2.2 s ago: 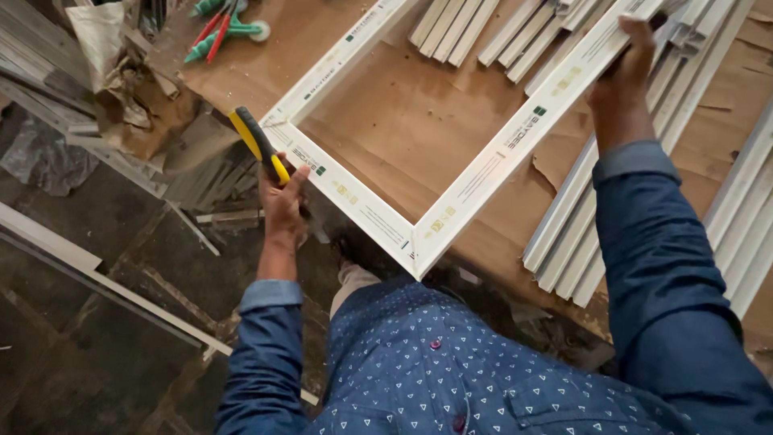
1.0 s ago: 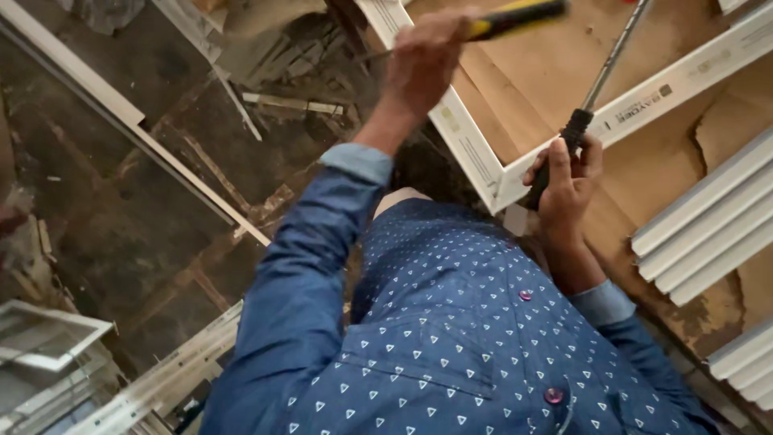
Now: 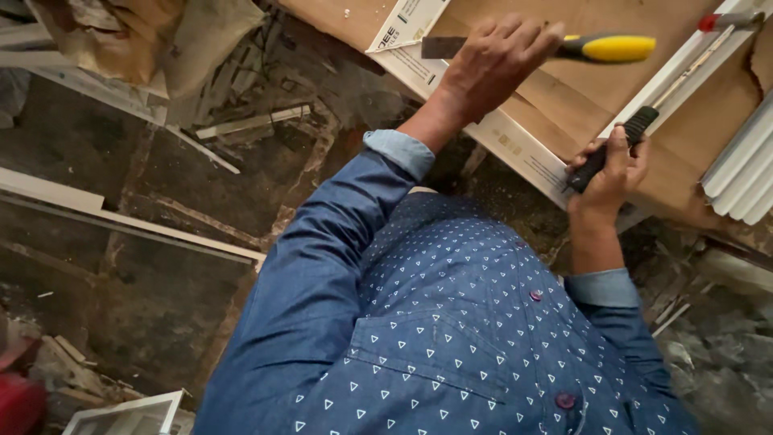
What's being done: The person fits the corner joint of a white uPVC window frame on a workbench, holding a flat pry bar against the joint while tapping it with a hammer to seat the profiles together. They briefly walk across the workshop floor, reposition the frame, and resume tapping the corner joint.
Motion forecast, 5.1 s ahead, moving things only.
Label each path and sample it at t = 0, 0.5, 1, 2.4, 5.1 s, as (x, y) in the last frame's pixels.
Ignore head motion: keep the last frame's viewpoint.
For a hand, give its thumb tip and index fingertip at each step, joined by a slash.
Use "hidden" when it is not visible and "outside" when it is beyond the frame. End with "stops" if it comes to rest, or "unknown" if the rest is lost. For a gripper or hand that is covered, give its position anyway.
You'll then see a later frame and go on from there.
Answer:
yellow and black handled chisel: (539, 48) (553, 46) (536, 44) hidden (495, 29)
red-tipped hammer with black grip: (658, 104) (655, 107) (652, 102) (658, 132) (621, 123)
white uPVC window frame: (682, 75) (684, 74) (692, 71) (764, 119) (764, 119)
left hand: (534, 55)/(552, 26) (558, 58)/(576, 23) (525, 54)/(560, 25) unknown
right hand: (621, 128)/(621, 130) (621, 129)/(622, 131) (617, 127)/(620, 127) (605, 175)/(616, 154) (601, 164)/(607, 141)

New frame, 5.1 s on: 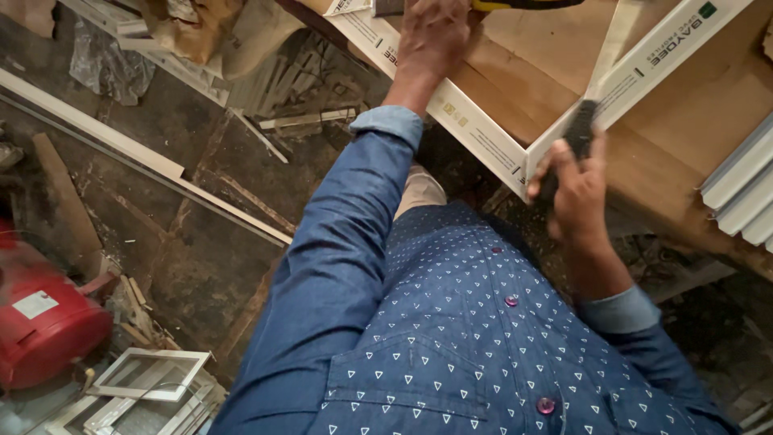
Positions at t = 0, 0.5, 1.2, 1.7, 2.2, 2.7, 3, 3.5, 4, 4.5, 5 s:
yellow and black handled chisel: (473, 5) (470, 4) (472, 2) outside outside outside outside outside outside outside outside
red-tipped hammer with black grip: (592, 99) (591, 94) (646, 99) (594, 86) (645, 87) (578, 82) (616, 80) (575, 76) (631, 76) (568, 81) (612, 71)
left hand: (480, 14)/(468, 1) (482, 12)/(464, 3) (480, 10)/(463, 1) (475, 7)/outside (478, 8)/(462, 0) (472, 5)/outside (469, 4)/outside (466, 2)/outside (460, 6)/outside (468, 2)/outside (470, 1)/outside
right hand: (565, 144)/(580, 122) (566, 141)/(574, 120) (591, 128)/(597, 123) (565, 129)/(573, 104) (586, 120)/(601, 102) (561, 127)/(575, 104) (575, 123)/(589, 97) (547, 131)/(559, 105) (580, 116)/(596, 96) (546, 132)/(569, 103) (574, 121)/(587, 104)

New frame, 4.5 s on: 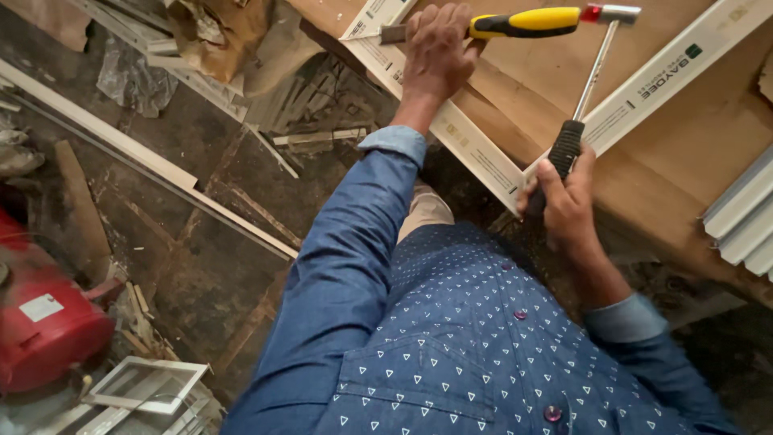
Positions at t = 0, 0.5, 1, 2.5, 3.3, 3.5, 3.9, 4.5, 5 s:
red-tipped hammer with black grip: (577, 115) (620, 107) (582, 111) (516, 116) (588, 118) (571, 111) (606, 120) (598, 103) (605, 111)
left hand: (482, 38)/(469, 17) (484, 37)/(470, 18) (480, 35)/(466, 13) (470, 20)/(466, 9) (475, 29)/(484, 5) (475, 31)/(484, 9) (494, 36)/(486, 14) (497, 31)/outside (496, 34)/(490, 7)
right hand: (555, 162)/(578, 136) (582, 153)/(595, 137) (563, 160)/(579, 136) (518, 158)/(520, 138) (548, 160)/(557, 140) (545, 157)/(556, 133) (567, 162)/(569, 156) (568, 154)/(582, 141) (565, 157)/(578, 141)

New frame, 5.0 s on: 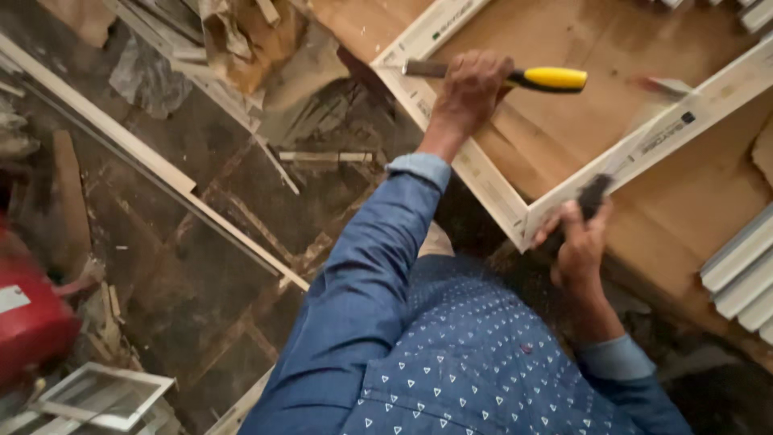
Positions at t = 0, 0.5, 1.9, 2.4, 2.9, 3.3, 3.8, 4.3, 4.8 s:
yellow and black handled chisel: (496, 75) (494, 74) (492, 73) (491, 71) (488, 71) (487, 60) (494, 66) (504, 89) (507, 93)
red-tipped hammer with black grip: (609, 167) (599, 159) (594, 177) (564, 176) (581, 172) (576, 148) (596, 153) (614, 179) (626, 188)
white uPVC window frame: (659, 139) (659, 139) (659, 139) (659, 139) (659, 139) (650, 132) (662, 133) (673, 152) (677, 157)
left hand: (512, 85)/(510, 61) (507, 84)/(504, 64) (506, 83)/(502, 58) (505, 79)/(502, 58) (506, 83)/(499, 63) (502, 74)/(493, 59) (508, 80)/(502, 71) (516, 104)/(518, 83) (529, 105)/(525, 83)
right hand: (569, 204)/(582, 191) (568, 203)/(579, 192) (565, 212)/(567, 205) (554, 214)/(555, 204) (554, 211)/(560, 196) (538, 189)/(553, 177) (566, 185)/(570, 181) (583, 210)/(591, 208) (583, 216)/(601, 211)

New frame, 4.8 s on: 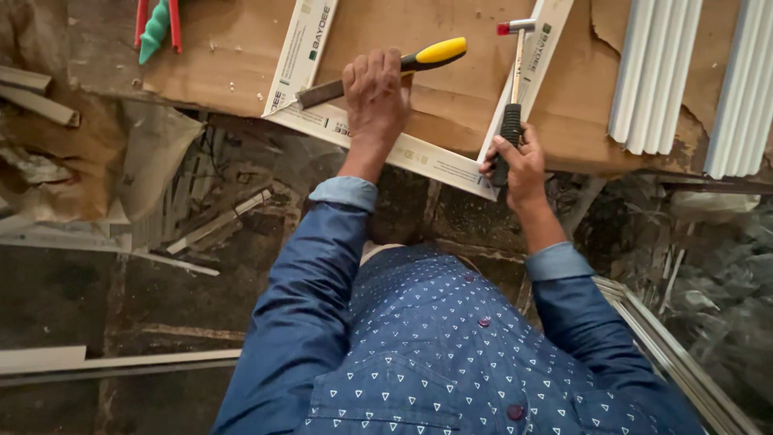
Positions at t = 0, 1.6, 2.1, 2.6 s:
yellow and black handled chisel: (384, 73) hidden hidden (374, 54)
red-tipped hammer with black grip: (513, 100) (496, 102) (504, 100) (482, 96)
white uPVC window frame: (534, 58) (525, 84) (536, 69) (532, 54)
right hand: (498, 139)/(505, 127) (452, 157)/(473, 135) (456, 154)/(478, 136) (449, 151)/(454, 135)

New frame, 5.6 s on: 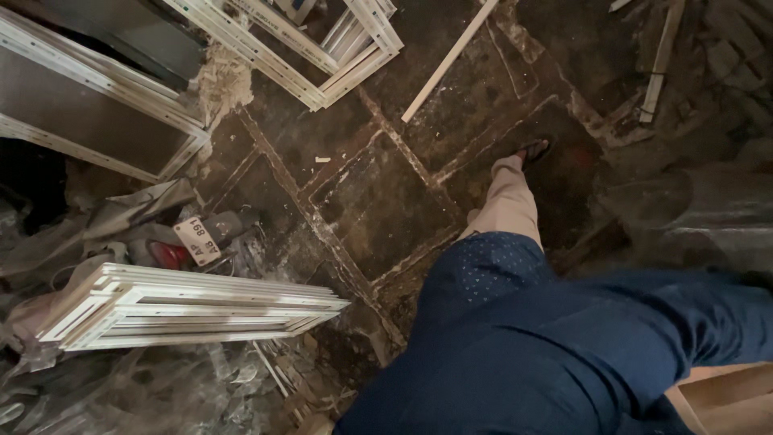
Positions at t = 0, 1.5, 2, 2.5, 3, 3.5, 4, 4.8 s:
white uPVC window frame: hidden hidden hidden (686, 425) outside outside stops

